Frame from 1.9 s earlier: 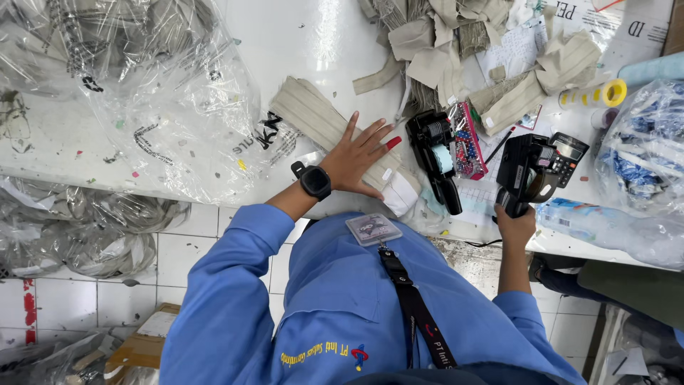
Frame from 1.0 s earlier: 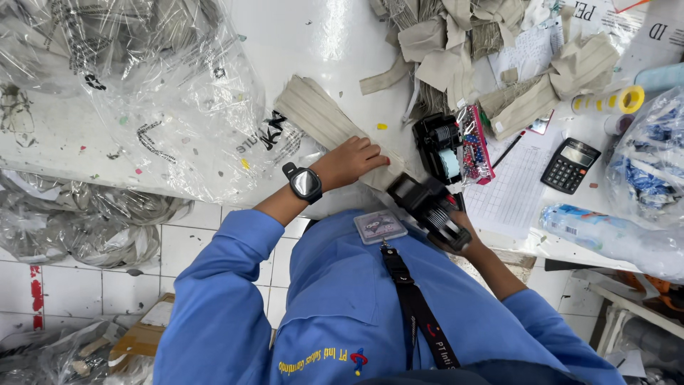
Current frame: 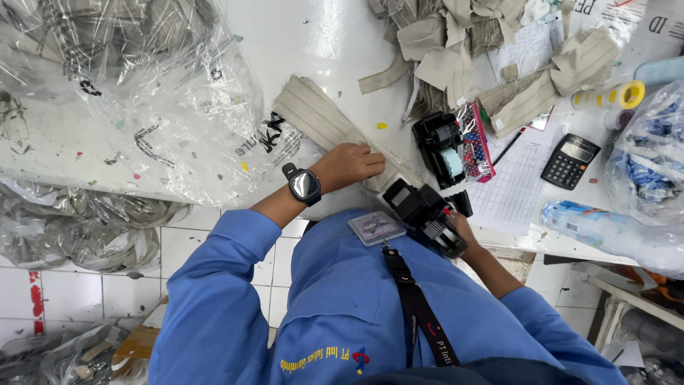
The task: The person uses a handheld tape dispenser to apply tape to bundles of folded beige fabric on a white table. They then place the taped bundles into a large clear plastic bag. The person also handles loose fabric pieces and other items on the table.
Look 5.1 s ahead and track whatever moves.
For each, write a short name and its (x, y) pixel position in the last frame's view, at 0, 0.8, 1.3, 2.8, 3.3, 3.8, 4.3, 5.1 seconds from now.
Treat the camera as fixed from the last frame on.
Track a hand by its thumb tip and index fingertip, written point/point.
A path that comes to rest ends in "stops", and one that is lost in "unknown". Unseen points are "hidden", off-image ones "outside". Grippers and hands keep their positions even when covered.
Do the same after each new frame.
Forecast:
right hand: (436, 229)/(438, 230) (437, 240)/(448, 235) (432, 231)/(434, 219) (438, 235)/(441, 228) (449, 253)/(450, 225) (439, 242)/(439, 239) (442, 242)/(448, 233) (438, 238)/(439, 233)

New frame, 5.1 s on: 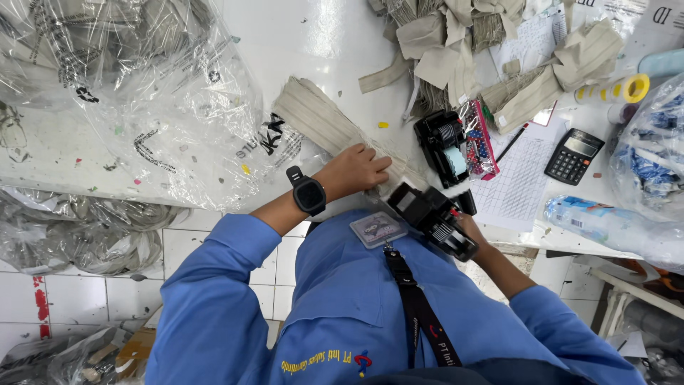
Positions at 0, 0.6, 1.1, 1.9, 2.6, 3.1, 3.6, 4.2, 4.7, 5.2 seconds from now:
black handheld label gun: (432, 218) (423, 209) (435, 222) (423, 210) (434, 215) (437, 220) (476, 197) (527, 184) (534, 189) (534, 189)
stack of beige fabric strips: (343, 141) (342, 141) (344, 144) (341, 142) (345, 142) (345, 140) (346, 141) (350, 148) (352, 154) (356, 155)
left hand: (384, 176)/(381, 177) (383, 174)/(381, 175) (377, 177)/(377, 178) (381, 176)/(379, 177) (377, 172)/(379, 173) (382, 171)/(380, 175) (375, 173)/(379, 176) (366, 180)/(379, 178) (372, 184)/(381, 180) (377, 186)/(381, 191)
right hand: (442, 235)/(443, 230) (439, 238)/(442, 224) (449, 238)/(455, 234) (432, 234)/(438, 226) (453, 252)/(452, 225) (448, 240)/(457, 239) (468, 229)/(478, 240) (510, 195)/(529, 204) (395, 185)/(397, 179) (416, 192)/(414, 186)

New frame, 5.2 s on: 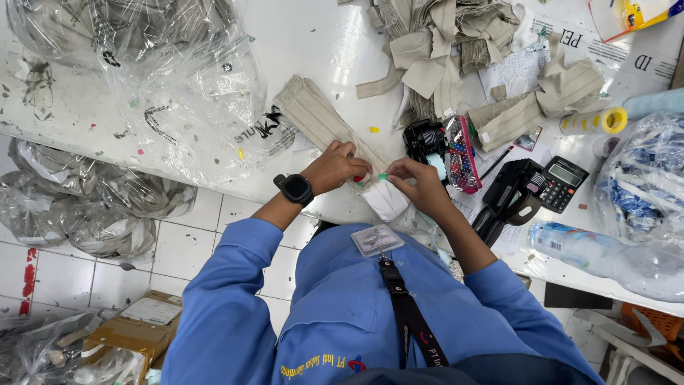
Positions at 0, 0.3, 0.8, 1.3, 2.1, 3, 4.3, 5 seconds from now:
black handheld label gun: (510, 199) (510, 199) (510, 199) (508, 201) (405, 211) (404, 223) (396, 215) (403, 220)
stack of beige fabric strips: (339, 143) (336, 142) (332, 139) (340, 146) (329, 136) (326, 129) stops
left hand: (356, 177)/(359, 182) (356, 173)/(365, 176) (244, 109)/(258, 75) (355, 199)/(385, 168) (354, 166)/(354, 170) (353, 167)/(350, 168) (358, 167)/(352, 165) (359, 168)/(354, 167)
right hand: (390, 183)/(388, 177) (371, 181)/(372, 180) (377, 176)/(390, 169) (482, 216)/(497, 222) (408, 253)/(419, 247) (406, 244)/(409, 242) (402, 239)/(407, 230) (414, 243)/(419, 235)

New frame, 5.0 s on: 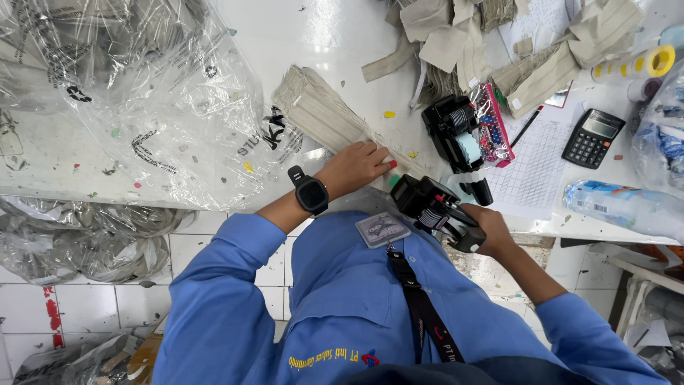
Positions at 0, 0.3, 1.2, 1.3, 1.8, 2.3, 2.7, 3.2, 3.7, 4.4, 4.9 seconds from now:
right hand: (452, 234)/(455, 224) (456, 229)/(457, 225) (440, 232)/(444, 222) (456, 237)/(457, 224) (448, 224)/(442, 227) (458, 233)/(460, 224) (460, 242)/(460, 227) (457, 244)/(458, 224) (464, 250)/(463, 233) (446, 246)/(451, 232) (462, 263)/(460, 238)

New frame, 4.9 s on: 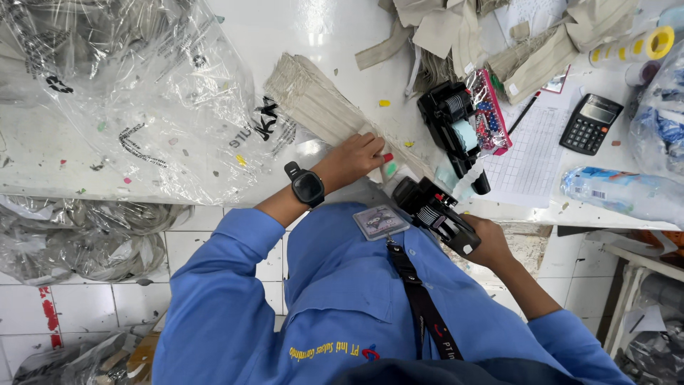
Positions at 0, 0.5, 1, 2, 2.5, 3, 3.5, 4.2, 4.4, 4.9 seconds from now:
black handheld label gun: (435, 213) (435, 212) (433, 210) (450, 200) (526, 173) (543, 175) (543, 175) (525, 166) (518, 162) (454, 202)
stack of beige fabric strips: (339, 122) (337, 123) (333, 121) (335, 121) (341, 130) (348, 137) (349, 136) (354, 139) (342, 141) (344, 134)
left hand: (382, 159)/(375, 167) (380, 159)/(377, 166) (384, 158)/(377, 164) (383, 159)/(377, 163) (381, 166)/(384, 167) (384, 173)/(387, 172) (378, 169)/(391, 167) (281, 115)/(288, 78) (368, 150)/(378, 133) (380, 169)/(380, 167)
right hand: (459, 254)/(457, 229) (456, 248)/(459, 233) (448, 229)/(445, 231) (455, 236)/(465, 226) (502, 199)/(514, 200) (409, 173)/(409, 166) (414, 186)/(415, 180) (511, 202)/(561, 198) (499, 185)/(516, 184) (458, 242)/(470, 242)

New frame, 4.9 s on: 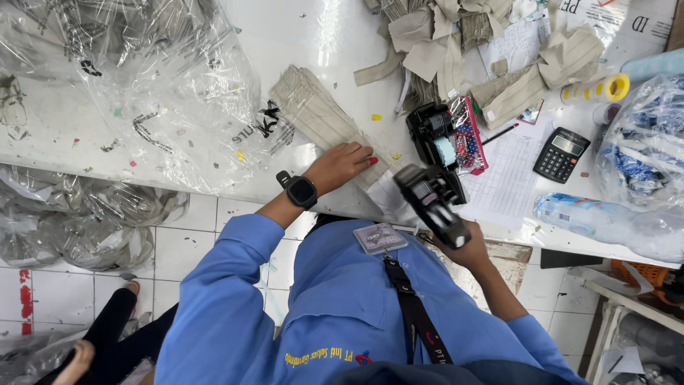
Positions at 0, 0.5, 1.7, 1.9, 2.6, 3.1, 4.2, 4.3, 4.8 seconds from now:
black handheld label gun: (432, 205) (412, 212) (406, 210) (415, 219) (415, 220) (403, 207) (404, 206) (416, 217) (418, 211)
right hand: (433, 242)/(445, 244) (414, 241)/(424, 238) (418, 245)/(424, 234) (415, 246)/(423, 240) (415, 253)/(423, 241) (418, 242)/(425, 233) (420, 246)/(429, 238) (431, 263)/(439, 248) (432, 244)/(437, 224)

